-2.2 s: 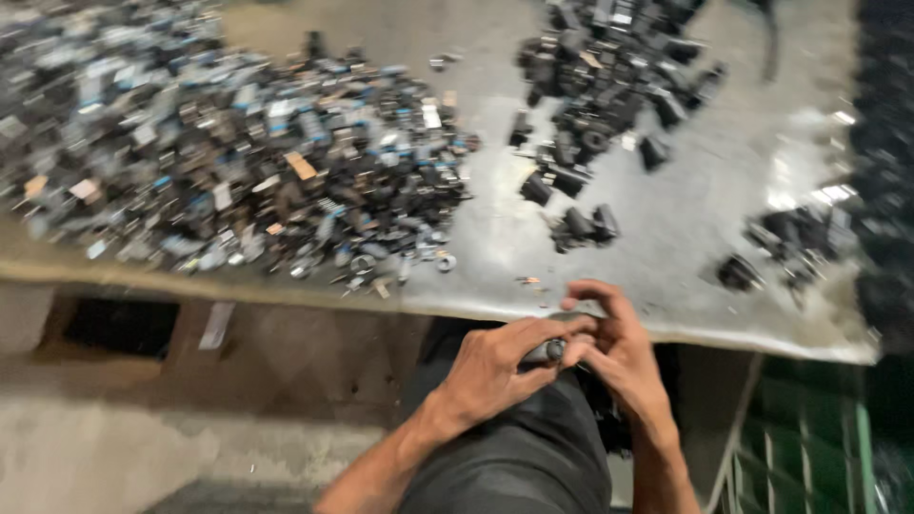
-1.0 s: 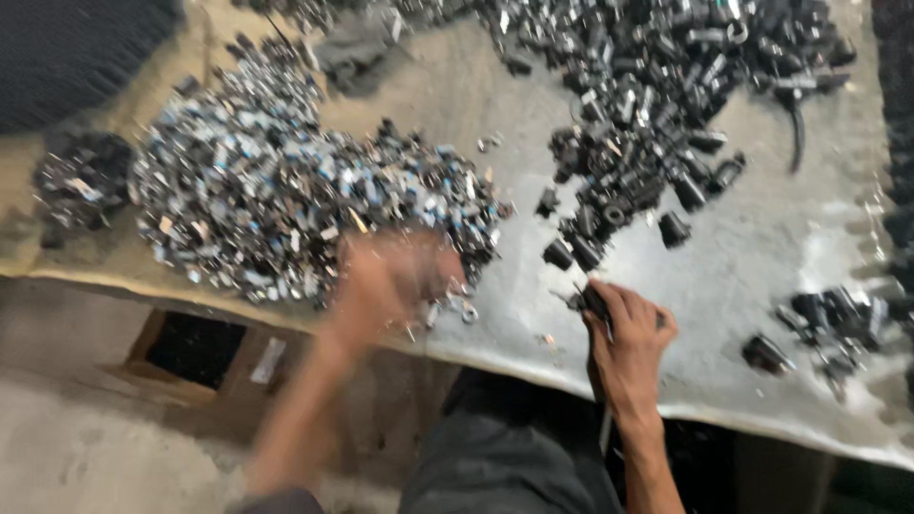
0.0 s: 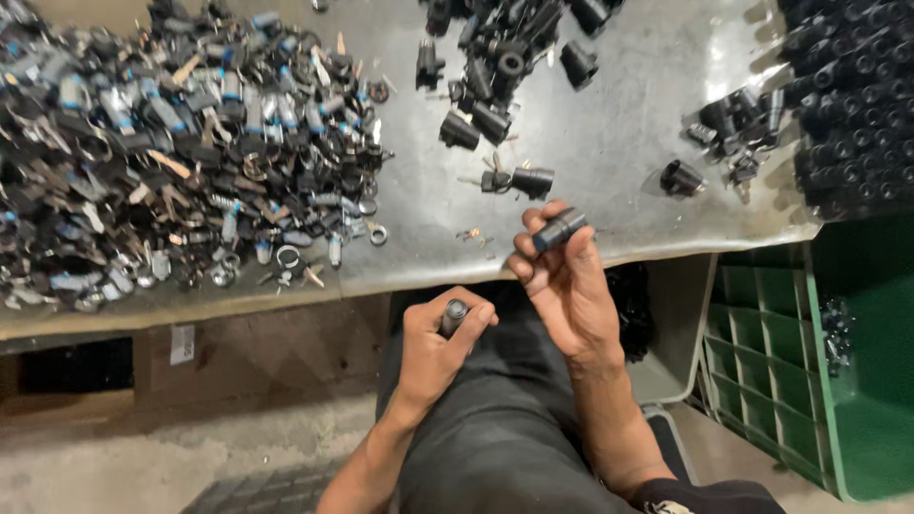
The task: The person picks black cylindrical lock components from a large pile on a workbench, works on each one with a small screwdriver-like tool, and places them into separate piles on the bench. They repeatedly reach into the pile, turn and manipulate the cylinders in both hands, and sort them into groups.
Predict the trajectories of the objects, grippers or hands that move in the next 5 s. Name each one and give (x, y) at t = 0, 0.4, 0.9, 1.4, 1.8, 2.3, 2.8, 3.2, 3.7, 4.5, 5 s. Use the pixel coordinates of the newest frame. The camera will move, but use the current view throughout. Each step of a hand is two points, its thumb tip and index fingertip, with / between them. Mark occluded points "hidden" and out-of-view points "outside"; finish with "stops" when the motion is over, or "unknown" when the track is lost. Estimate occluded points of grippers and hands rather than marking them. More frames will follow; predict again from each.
grey and teal screwdriver: (453, 316) (391, 311) (355, 377) (438, 339) (429, 341) (443, 357) (512, 335) (485, 335) (474, 337) hidden hidden
black lock cylinder: (560, 228) (533, 292) (516, 332) (523, 378) (517, 375) (544, 390) (568, 404) (586, 414) (583, 422) (577, 436) hidden
left hand: (485, 308)/(487, 321) (423, 307)/(437, 320) (294, 419)/(418, 392) (414, 356)/(488, 351) (397, 355)/(473, 360) (414, 354)/(464, 379) (489, 313)/(508, 364) (454, 319)/(496, 369) (478, 329)/(512, 366) (525, 322)/(523, 360) (540, 333)/(518, 377)
right hand: (592, 229)/(549, 210) (519, 304)/(516, 268) (515, 353)/(491, 323) (512, 381)/(511, 355) (519, 393)/(506, 358) (525, 398)/(518, 392) (572, 421)/(559, 409) (589, 422)/(565, 394) (574, 417)/(553, 404) (570, 442)/(557, 426) (578, 455)/(568, 451)

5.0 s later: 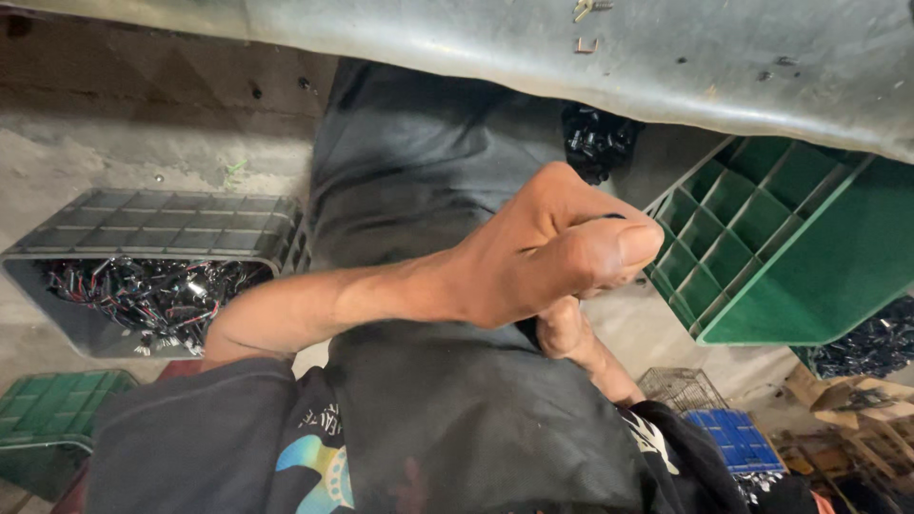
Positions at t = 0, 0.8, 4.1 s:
left hand: (627, 244)/(547, 276) (552, 264)/(513, 265) (500, 18)/(487, 1)
right hand: (527, 294)/(517, 286) (537, 237)/(540, 253) outside

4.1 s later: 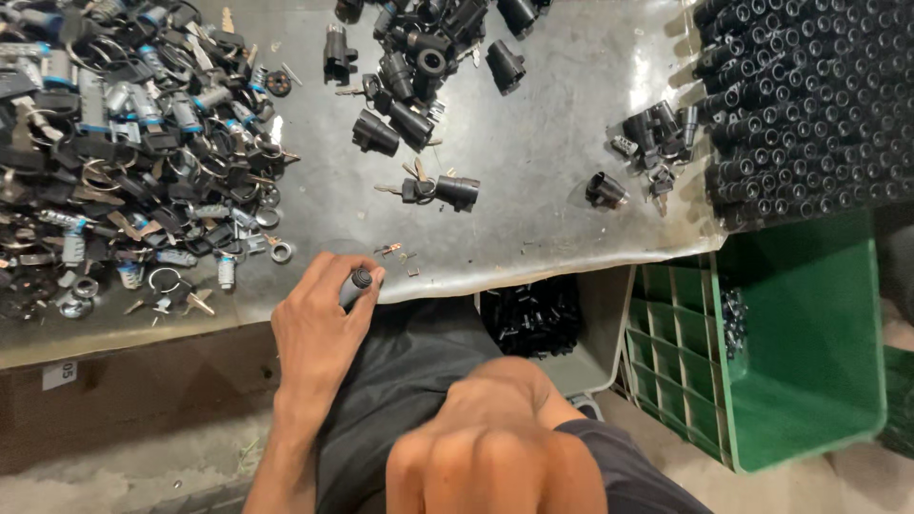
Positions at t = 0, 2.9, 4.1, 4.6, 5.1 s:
grey and teal screwdriver: (354, 286) (345, 287) (353, 280) (383, 288) (390, 308)
left hand: (377, 273)/(368, 268) (371, 270)/(361, 265) (378, 268)/(368, 262) (399, 285)/(394, 271) (412, 304)/(401, 294)
right hand: outside outside (636, 347)/(574, 334) (459, 286)/(464, 276) (438, 280)/(436, 250)

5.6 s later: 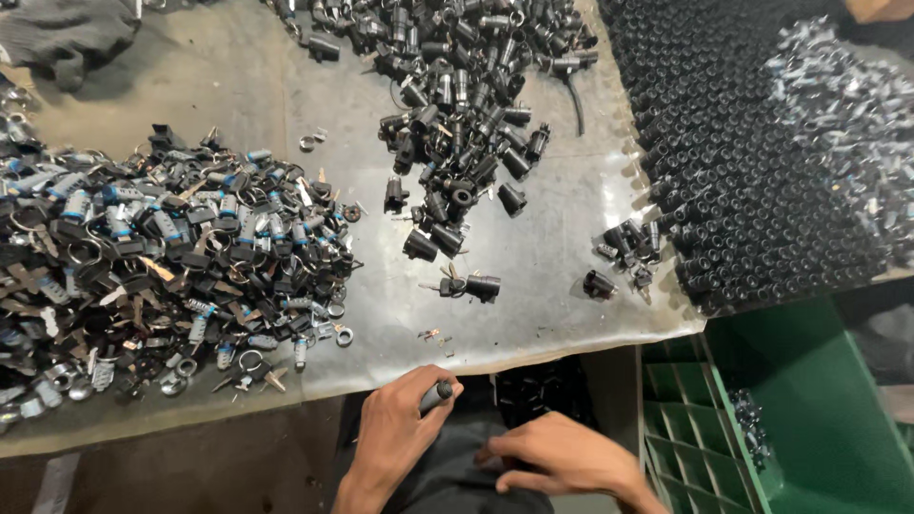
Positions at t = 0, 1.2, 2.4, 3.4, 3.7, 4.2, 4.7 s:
grey and teal screwdriver: (436, 395) (455, 429) (480, 481) (483, 454) (467, 436) (404, 423) (425, 406)
black lock cylinder: hidden hidden (522, 441) (588, 442) hidden hidden hidden
black lock cylinder: (483, 288) (483, 288) (483, 288) (483, 288) (483, 288) (542, 309) (506, 374)
left hand: (453, 394)/(446, 383) (468, 436)/(462, 418) (499, 485)/(491, 468) (497, 455)/(503, 432) (491, 425)/(489, 410) (436, 403)/(437, 401) (459, 397)/(456, 388)
right hand: (508, 486)/(495, 458) outside (525, 444)/(526, 436) (575, 428)/(589, 418) (556, 390)/(564, 381) (507, 329)/(533, 300) (495, 391)/(511, 358)

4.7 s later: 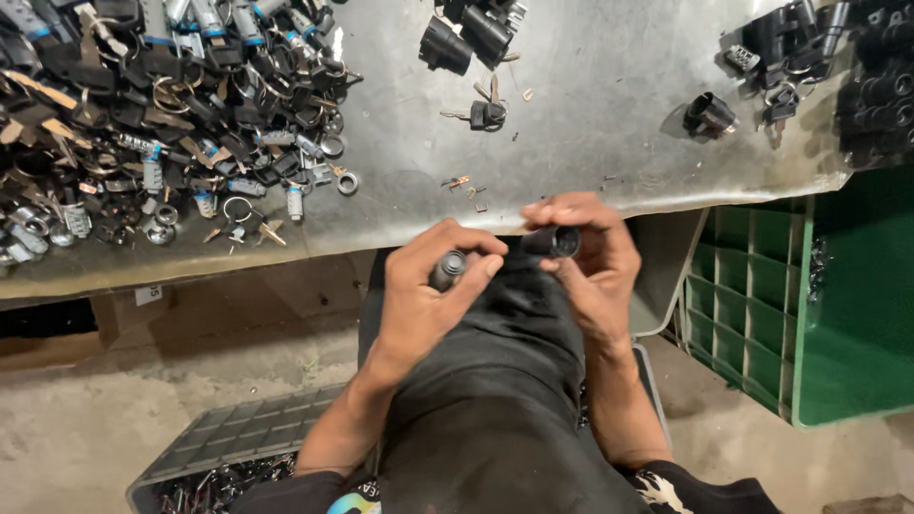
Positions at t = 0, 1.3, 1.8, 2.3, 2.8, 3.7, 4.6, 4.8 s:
grey and teal screwdriver: (448, 270) (427, 289) (435, 278) (453, 282) (483, 290) (347, 321) (442, 309) (441, 307)
black lock cylinder: (551, 241) (572, 223) (576, 245) (561, 254) (575, 275) (528, 331) (527, 342) (530, 342)
bunch of black-headed keys: (486, 113) (498, 270) (504, 263) (509, 266) (523, 278) hidden hidden hidden
left hand: (490, 262)/(487, 251) (499, 277)/(485, 255) (509, 274)/(494, 255) (517, 274)/(503, 258) (536, 300)/(528, 260) (278, 321)/(354, 312) (407, 318)/(473, 335) (412, 314)/(481, 325)
right hand: (534, 254)/(561, 218) (599, 217)/(578, 198) (601, 244)/(592, 222) (592, 261)/(570, 243) (590, 304)/(574, 265) (535, 350)/(505, 326) (526, 351)/(513, 321) (528, 350)/(515, 315)

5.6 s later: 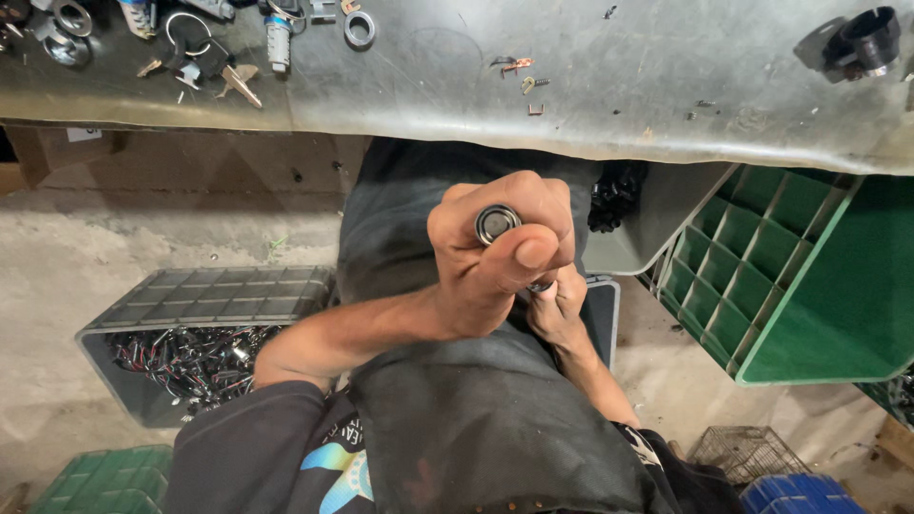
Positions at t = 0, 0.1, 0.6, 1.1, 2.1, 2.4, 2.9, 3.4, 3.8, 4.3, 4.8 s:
grey and teal screwdriver: (497, 226) (494, 231) (543, 201) (482, 225) (536, 212) (483, 300) (353, 313) (462, 225) (509, 200) (483, 160) (505, 164)
black lock cylinder: (541, 284) (540, 287) (542, 293) (544, 299) hidden hidden (564, 255) (633, 101) (632, 129) (633, 141) (648, 145)
left hand: (537, 246)/(553, 251) (536, 248)/(550, 255) (585, 198)/(538, 250) (493, 263)/(523, 263) (562, 238)/(557, 265) (495, 320)/(537, 321) (364, 352)/(422, 319) (525, 209)/(516, 189) (567, 196)/(547, 157) (554, 177)/(541, 158) (564, 177)/(552, 156)
right hand: (538, 273)/(524, 252) (536, 275)/(523, 255) (521, 291)/(506, 250) (546, 293)/(518, 270) (536, 305)/(532, 264) (545, 321)/(536, 290) (595, 261)/(544, 245) (681, 116)/(633, 61) (678, 152)/(629, 88) (666, 172)/(627, 100) (692, 173)/(656, 101)

